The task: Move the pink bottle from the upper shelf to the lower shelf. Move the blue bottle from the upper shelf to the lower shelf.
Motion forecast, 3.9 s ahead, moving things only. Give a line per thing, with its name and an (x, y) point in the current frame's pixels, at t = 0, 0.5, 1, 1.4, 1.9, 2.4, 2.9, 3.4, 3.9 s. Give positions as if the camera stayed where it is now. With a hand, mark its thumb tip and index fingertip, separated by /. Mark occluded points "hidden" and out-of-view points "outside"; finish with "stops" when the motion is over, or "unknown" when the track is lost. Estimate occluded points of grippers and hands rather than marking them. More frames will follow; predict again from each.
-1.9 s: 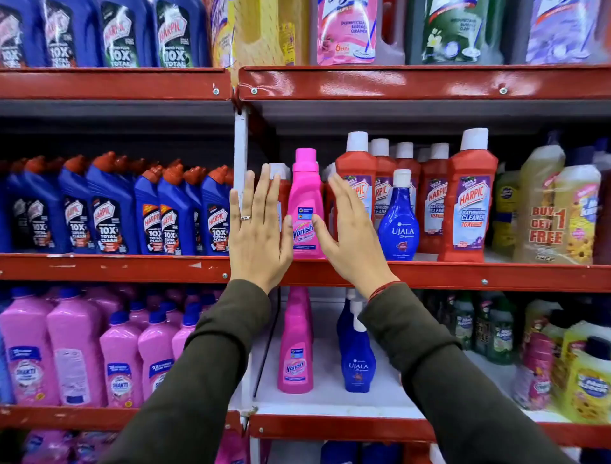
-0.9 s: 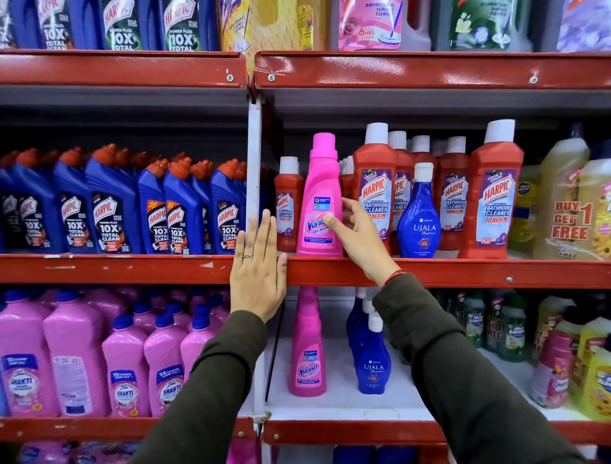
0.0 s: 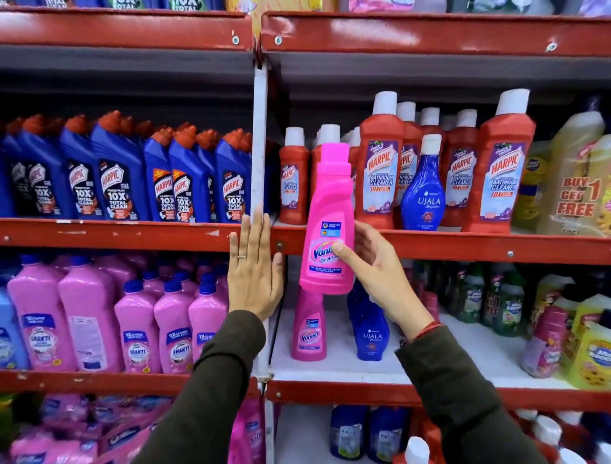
pink Vanish bottle: (329, 223) (310, 320) (308, 330) stops
blue Ujala bottle: (424, 189) (424, 189) (424, 189) (424, 189) (424, 189) (424, 189) (425, 189) (437, 169) (425, 245)
left hand: (272, 251)/(258, 215) (270, 353)/(260, 317) (275, 364)/(259, 331) (274, 364)/(260, 331) (289, 351)/(271, 318) (358, 238)/(345, 201) (368, 226)/(356, 190) (370, 226)/(358, 191) (365, 258)/(355, 220)
right hand: (335, 246)/(339, 225) (315, 342)/(320, 319) (312, 349)/(318, 330) (311, 350)/(317, 330) (353, 333)/(355, 313) (426, 230)/(441, 207) (434, 200)/(436, 185) (446, 179)/(450, 163) (434, 251)/(433, 230)

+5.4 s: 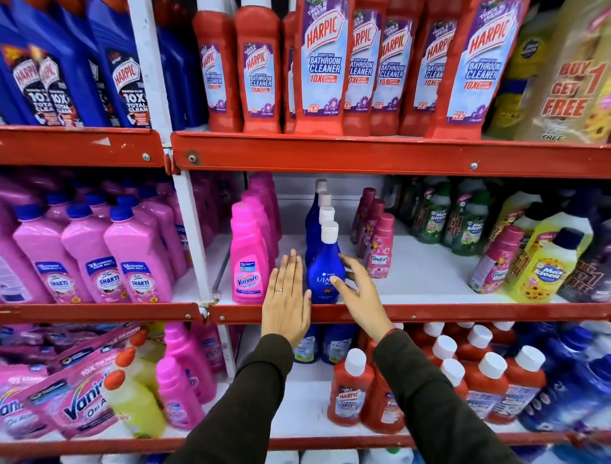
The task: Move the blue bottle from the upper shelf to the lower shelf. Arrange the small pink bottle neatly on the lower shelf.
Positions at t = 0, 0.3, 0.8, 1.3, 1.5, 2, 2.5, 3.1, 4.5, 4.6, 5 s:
small pink Comfort bottle: (495, 260) (495, 260) (495, 260) (492, 260) (470, 255) (397, 264) (389, 267) (393, 269) (388, 268) stops
left hand: (303, 288)/(292, 256) (308, 287)/(290, 254) (336, 292)/(325, 258) (336, 292)/(325, 259) (335, 292)/(325, 260) (335, 292)/(324, 259) (336, 293)/(325, 259) (399, 280)/(375, 261) (318, 268)/(312, 267) (317, 265)/(310, 263) (308, 271)/(300, 259)
right hand: (333, 277)/(337, 255) (357, 276)/(365, 253) (470, 254)/(509, 239) (484, 260)/(500, 255) (462, 252)/(480, 243) (390, 257)/(408, 247) (377, 261)/(400, 251) (414, 267)/(388, 268) (350, 274)/(331, 272) (350, 275)/(331, 271) (357, 276)/(343, 267)

